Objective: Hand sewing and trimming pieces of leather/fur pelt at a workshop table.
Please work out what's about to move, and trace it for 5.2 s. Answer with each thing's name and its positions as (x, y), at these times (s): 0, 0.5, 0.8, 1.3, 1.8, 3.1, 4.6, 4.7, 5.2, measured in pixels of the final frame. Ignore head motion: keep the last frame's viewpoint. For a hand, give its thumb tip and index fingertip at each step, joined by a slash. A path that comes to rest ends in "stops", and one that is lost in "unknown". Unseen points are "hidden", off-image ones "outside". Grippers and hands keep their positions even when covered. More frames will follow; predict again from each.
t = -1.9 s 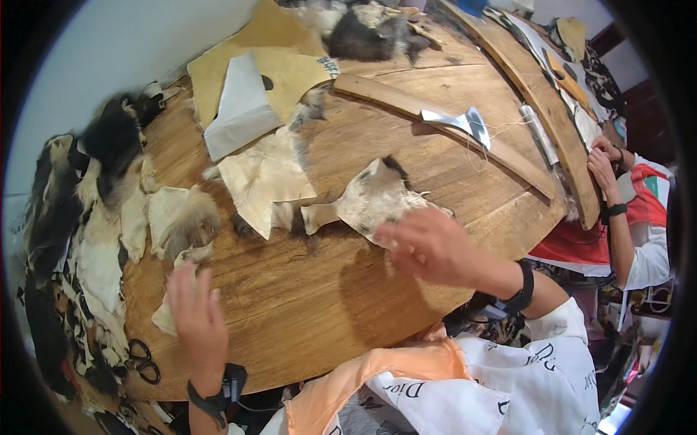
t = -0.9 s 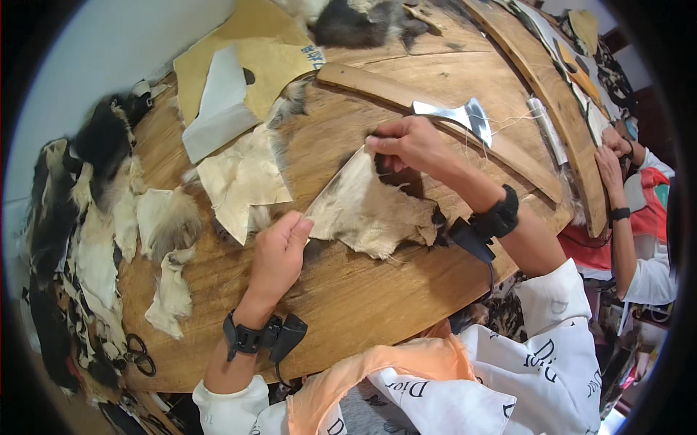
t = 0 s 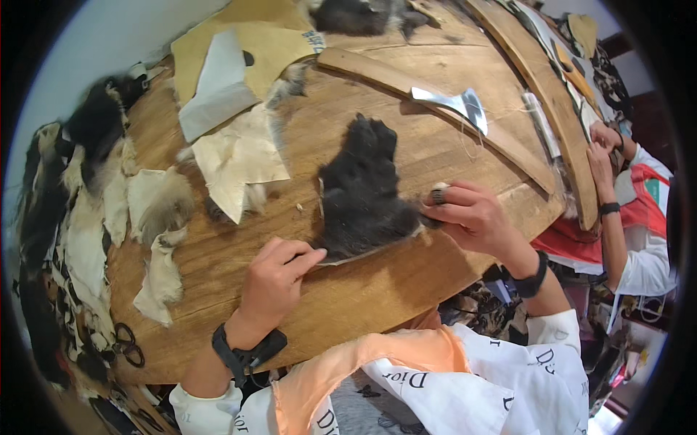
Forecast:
dark fur pelt piece with tan backing: (363, 201) (334, 240) (295, 223) (306, 211) (305, 222) (304, 216) (320, 222) (326, 223) (329, 229)
silver fan-bladed knife: (456, 103) (456, 103) (456, 103) (456, 103) (456, 103) (441, 104) (255, 234) stops
left hand: (299, 267)/(320, 253) (268, 284)/(271, 273) (256, 279)/(251, 276) (292, 240)/(275, 196) unknown
right hand: (446, 218)/(434, 209) (344, 182)/(348, 181) (280, 158)/(293, 164) (268, 140)/(271, 135) (294, 198)/(297, 186) (447, 109)/(434, 94) (255, 174)/(256, 170) (259, 176)/(260, 172) (257, 181)/(256, 175)

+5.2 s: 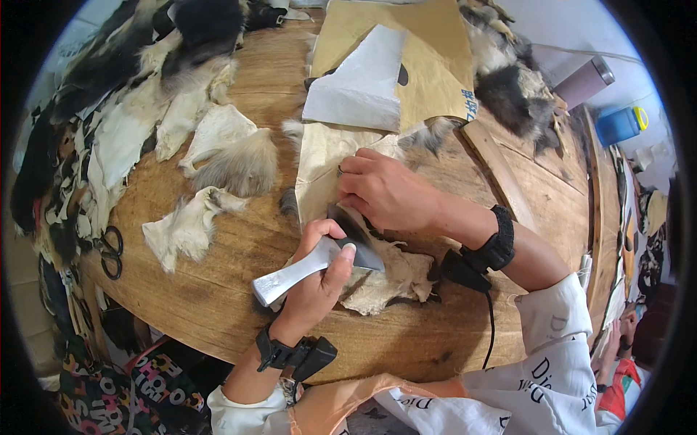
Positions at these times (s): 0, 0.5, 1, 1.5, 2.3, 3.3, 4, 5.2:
dark fur pelt piece with tan backing: (376, 276) (374, 271) (366, 270) (342, 238) stops
silver fan-bladed knife: (325, 256) (322, 251) (343, 259) (370, 297) (476, 237) (484, 243) stops
needle and white thread: (531, 281) (531, 281) (531, 281) (531, 281) (531, 281) (517, 270) (513, 272) (479, 218)
white thread spool: (586, 268) (586, 268) (586, 268) (586, 268) (586, 268) (582, 264) (581, 267) (582, 285)
left hand: (351, 249)/(340, 236) (351, 240)/(336, 229) (365, 255)/(349, 243) (399, 299)/(391, 278) (373, 266)/(382, 252) (374, 245)/(379, 233) (380, 254)/(384, 240) (325, 222)/(334, 240)
right hand: (350, 203)/(353, 197) (352, 208)/(354, 204) (357, 193)/(361, 191) (439, 334)/(433, 292) (464, 250)/(463, 234) (579, 265)/(579, 266) (581, 279)/(580, 279) (595, 217)/(585, 209)

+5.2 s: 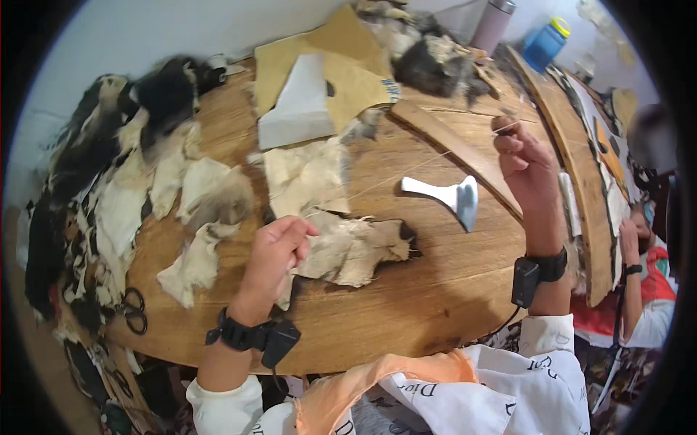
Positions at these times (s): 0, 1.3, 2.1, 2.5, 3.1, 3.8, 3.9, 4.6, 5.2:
needle and white thread: (419, 172) hidden (441, 123) hidden hidden (365, 148) (367, 148) (369, 150) (367, 157)
left hand: (298, 220)/(311, 233) (230, 203)/(239, 209) (228, 191)/(245, 205) (254, 209)/(264, 217) (230, 205)/(238, 210) (304, 220)/(297, 211) (304, 222)/(297, 212) (318, 217)/(317, 200) (322, 220)/(323, 208)
right hand: (525, 124)/(511, 122) (457, 204)/(444, 197) (534, 126)/(521, 128) (531, 138)/(521, 135) (591, 116)/(587, 113) (340, 207)/(337, 204) (338, 207)/(336, 206) (367, 205)/(354, 201) (343, 221)/(345, 211)

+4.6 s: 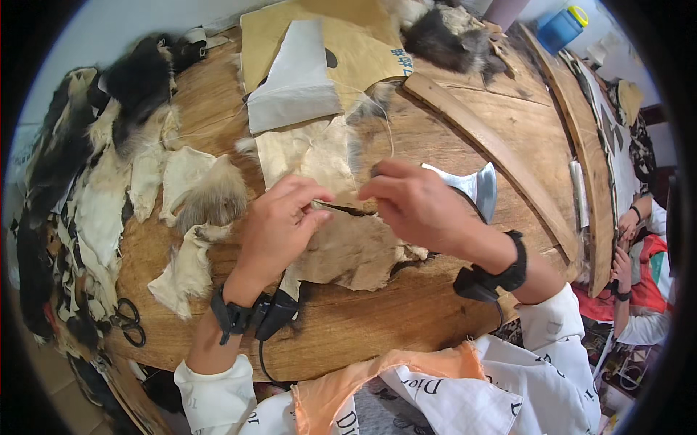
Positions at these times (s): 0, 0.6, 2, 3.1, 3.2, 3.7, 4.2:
needle and white thread: (389, 136) (386, 143) (385, 125) (372, 125) (375, 128) (363, 129) (375, 131)
right hand: (381, 199)/(366, 194) (351, 214)/(354, 203) (352, 196)/(349, 190) (344, 204)/(332, 155) (346, 208)/(335, 162) (346, 181)/(346, 169) (339, 212)/(332, 179)

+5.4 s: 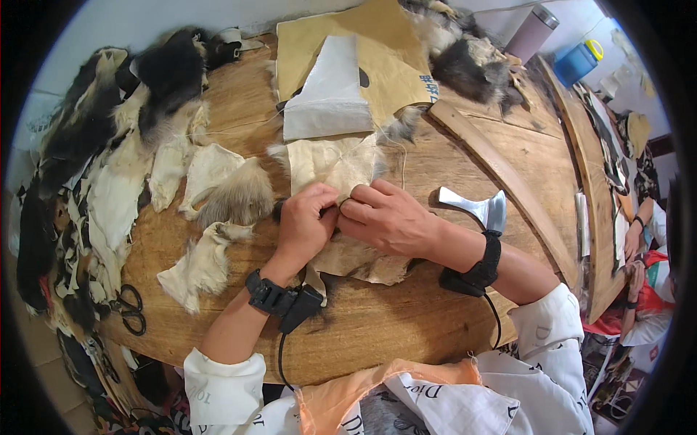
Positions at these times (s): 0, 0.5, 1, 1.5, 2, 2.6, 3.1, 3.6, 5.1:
dark fur pelt piece with tan backing: (359, 259) (368, 247) (374, 249) (368, 253) (372, 246) (371, 247) (372, 246) (369, 247) (374, 244)
needle and white thread: (402, 158) (350, 171) (427, 204) (454, 183) (387, 273) (467, 305) (424, 316) (429, 311) (382, 272)
left hand: (337, 208)/(342, 200) (343, 215)/(351, 204) (346, 219)/(356, 202) (346, 219)/(356, 202) (347, 216)/(357, 205) (348, 215)/(359, 204) (344, 214)/(355, 200) (344, 216)/(355, 203) (348, 205)/(343, 204)
right hand: (358, 231)/(355, 220) (550, 155)/(533, 137) (484, 177)/(471, 163) (381, 214)/(377, 209) (421, 309)/(415, 307) (581, 375)/(565, 361) (396, 264)/(406, 252) (419, 288)/(423, 281) (400, 283)/(395, 280)

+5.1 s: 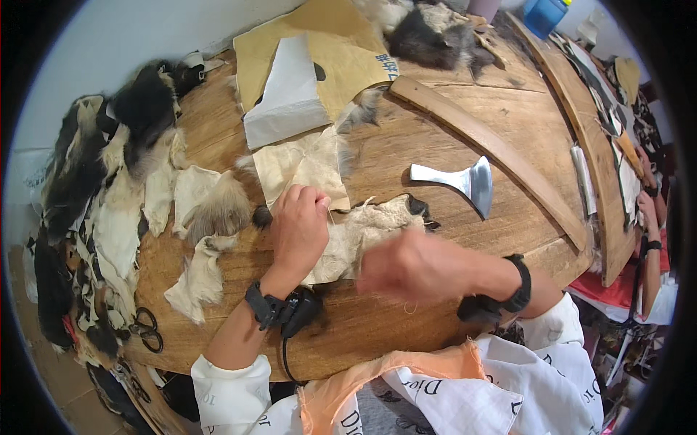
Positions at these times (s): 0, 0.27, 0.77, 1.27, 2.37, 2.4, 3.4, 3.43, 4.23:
dark fur pelt piece with tan backing: (357, 234) (334, 245) (354, 239) (364, 243) (355, 249) stops
needle and white thread: (365, 261) (413, 293) (401, 279) (434, 241) (357, 144) (357, 144) (356, 139) (355, 139) (366, 137)
left hand: (325, 200)/(321, 199) (326, 219)/(325, 216) (320, 203)/(316, 199) (363, 213)/(358, 218) (308, 249)/(298, 237) (307, 249)/(298, 238) (318, 250)/(301, 241) (318, 249)/(301, 241) (305, 242)/(297, 233)
right hand: (379, 271)/(374, 268) (366, 274)/(355, 274) (432, 283)/(423, 282) (493, 249)/(488, 246) (314, 228)/(304, 223) (315, 228)/(304, 223) (321, 230)/(312, 222) (321, 229)/(311, 221) (315, 223)/(305, 222)

